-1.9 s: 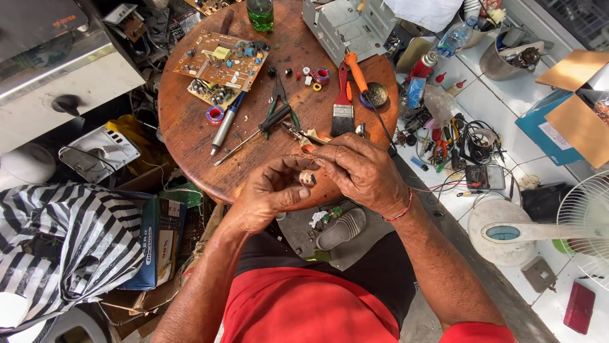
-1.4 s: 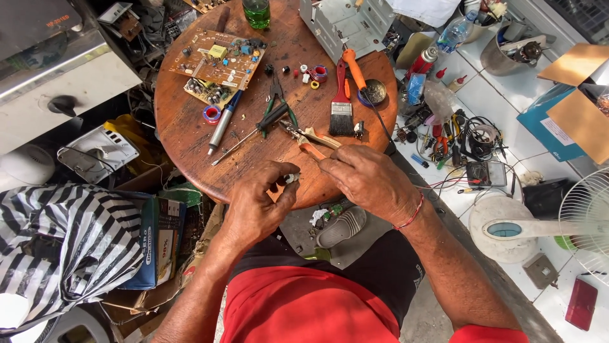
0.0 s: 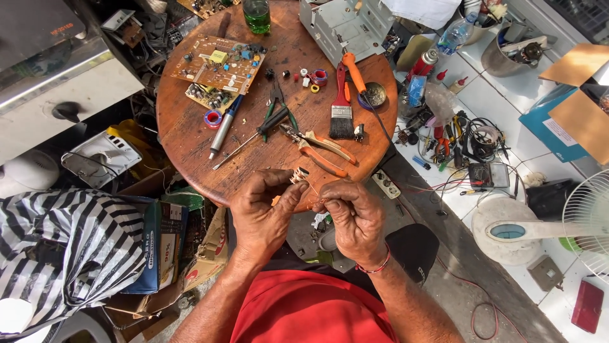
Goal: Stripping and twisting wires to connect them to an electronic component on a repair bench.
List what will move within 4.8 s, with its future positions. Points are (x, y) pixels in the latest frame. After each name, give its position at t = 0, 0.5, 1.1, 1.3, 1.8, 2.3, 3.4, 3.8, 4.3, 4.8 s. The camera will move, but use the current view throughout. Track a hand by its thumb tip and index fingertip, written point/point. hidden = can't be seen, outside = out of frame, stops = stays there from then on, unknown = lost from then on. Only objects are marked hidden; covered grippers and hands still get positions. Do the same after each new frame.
small coil bobbin component: (299, 175) (292, 173) (297, 188) (298, 194) (306, 201) (288, 176) (283, 168) (291, 193) (299, 206) (295, 209)
thin copper wire: (315, 192) (315, 190) (311, 185) (311, 189) (327, 183) (310, 203) (311, 202) (317, 182) (315, 191) (319, 176)
left hand: (301, 186)/(289, 178) (287, 177)/(290, 173) (289, 188)/(297, 183) (289, 192)/(298, 187) (306, 204)/(305, 194) (288, 185)/(282, 176) (278, 174)/(279, 168) (285, 195)/(290, 184) (299, 213)/(301, 202) (294, 215)/(299, 205)
right hand: (331, 199)/(324, 196) (326, 192)/(325, 185) (320, 186)/(315, 180) (320, 186)/(311, 182) (340, 178)/(335, 178) (320, 206)/(316, 210) (322, 206)/(318, 201) (320, 187)/(324, 176) (325, 191)/(315, 191) (324, 182)/(320, 182)

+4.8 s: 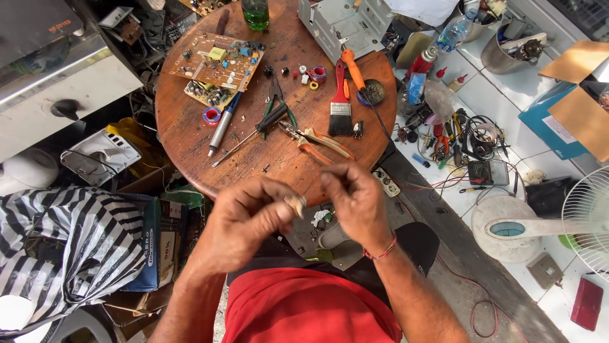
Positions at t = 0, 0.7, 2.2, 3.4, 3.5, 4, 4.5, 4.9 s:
small coil bobbin component: (295, 205) (311, 227) (295, 201) (290, 188) (293, 192) (308, 203) (302, 206) (302, 211)
thin copper wire: (319, 172) (330, 181) hidden (299, 232) (324, 189) (370, 156) (324, 175) (316, 255)
left hand: (293, 211)/(298, 202) (306, 229)/(309, 216) (294, 206)/(297, 198) (288, 193)/(290, 184) (290, 199)/(295, 193) (299, 210)/(313, 215) (295, 213)/(302, 216) (296, 215)/(299, 218)
right hand: (324, 178)/(320, 178) (331, 167)/(327, 170) (353, 180)/(333, 193) (313, 216)/(311, 215) (337, 183)/(338, 184) (370, 167)/(370, 166) (330, 182)/(331, 181) (328, 238)/(324, 236)

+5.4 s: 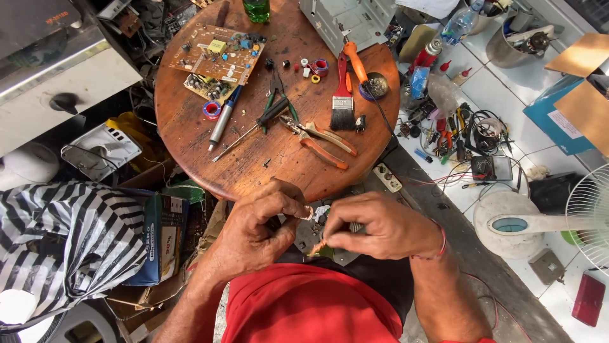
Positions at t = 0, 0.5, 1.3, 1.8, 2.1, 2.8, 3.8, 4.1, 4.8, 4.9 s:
small coil bobbin component: (306, 212) (317, 206) (305, 185) (333, 209) (319, 214) (305, 184) (309, 213) (322, 216) (316, 220) (322, 243)
thin copper wire: (317, 247) (334, 178) (349, 195) (349, 156) (327, 161) hidden (361, 229) hidden hidden hidden
left hand: (303, 217)/(305, 216) (309, 213)/(318, 216) (303, 195)/(300, 186) (326, 219)/(331, 209) (313, 227)/(315, 215) (301, 196)/(303, 186) (304, 218)/(311, 211) (316, 222)/(325, 218) (316, 222)/(317, 219) (321, 245)/(323, 239)
right hand: (328, 228)/(322, 227) (349, 181)/(350, 178) (371, 198)/(376, 197) (356, 160)/(360, 157) (337, 166)/(342, 161) (326, 212)/(325, 210) (372, 202)/(373, 207) (326, 182)/(325, 187) (325, 190)/(326, 186) (333, 164)/(334, 162)

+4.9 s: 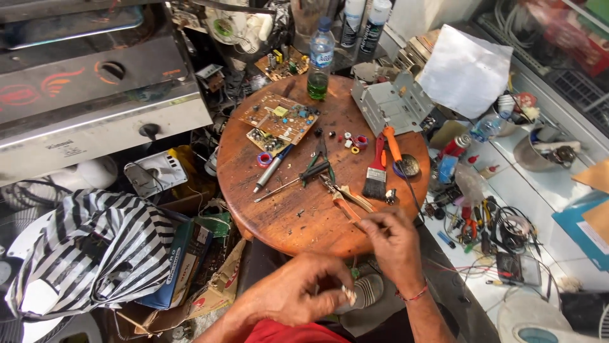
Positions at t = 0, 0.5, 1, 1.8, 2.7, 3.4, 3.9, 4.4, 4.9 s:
small coil bobbin component: (348, 295) (347, 274) (343, 252) (325, 219) (312, 246) hidden hidden hidden hidden
thin copper wire: hidden hidden (365, 270) (330, 321) (405, 214) (361, 237) (350, 234) (357, 244) (361, 246)
left hand: (348, 296)/(349, 292) (342, 276)/(346, 272) (338, 258)/(344, 247) (319, 227)/(320, 219) (323, 253)/(324, 248) (338, 237)/(349, 242) (349, 235)/(357, 245) (358, 252)/(355, 262) (338, 250)/(352, 265)
right hand: (364, 226)/(365, 224) (352, 262)/(350, 258) (382, 258)/(378, 263) (343, 317)/(344, 318) (425, 224)/(417, 219) (374, 242)/(373, 235) (360, 257)/(364, 232) (361, 245)/(358, 236) (352, 252)/(350, 227)

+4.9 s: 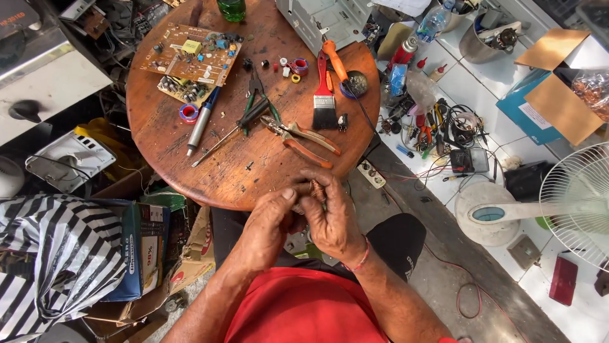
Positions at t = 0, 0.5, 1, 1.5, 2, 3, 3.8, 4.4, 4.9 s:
small coil bobbin component: hidden (300, 196) (290, 190) (297, 195) (293, 207) (274, 189) (291, 236) (319, 219) (314, 221)
thin copper wire: (317, 189) (344, 180) (342, 203) (334, 210) (336, 204) (345, 237) (380, 188) (358, 201) (330, 200)
left hand: (295, 198)/(314, 208) (297, 202)/(300, 190) (287, 197)/(286, 186) (290, 202)/(290, 192) (283, 202)/(298, 197) (267, 188)/(277, 183) (289, 221)/(293, 229) (314, 219)/(318, 219) (308, 211)/(319, 214)
right hand: (307, 198)/(301, 171) (359, 175)/(334, 178) (336, 196)/(314, 193) (314, 209)/(307, 209) (321, 197)/(316, 201) (327, 232)/(323, 237) (361, 189)/(353, 193) (346, 193)/(343, 190) (321, 203)/(320, 183)

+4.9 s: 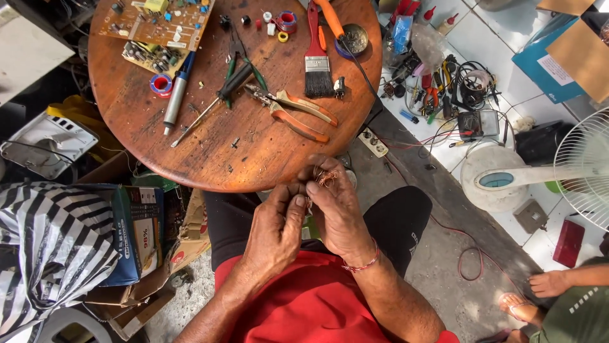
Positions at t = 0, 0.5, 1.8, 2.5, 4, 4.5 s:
small coil bobbin component: (307, 203) (295, 192) (287, 187) (293, 211) (285, 206) (289, 203)
thin copper wire: (324, 178) (349, 180) (377, 195) (369, 196) (309, 195) (348, 188)
left hand: (299, 193)/(312, 195) (290, 196)/(293, 183) (283, 198)/(295, 177) (290, 207)/(309, 178) (285, 209)/(300, 194) (305, 194)/(309, 193)
right hand: (314, 182)/(313, 160) (333, 175)/(322, 167) (352, 193)/(330, 185) (344, 195)/(322, 187) (318, 195)/(316, 190) (340, 184)/(325, 187)

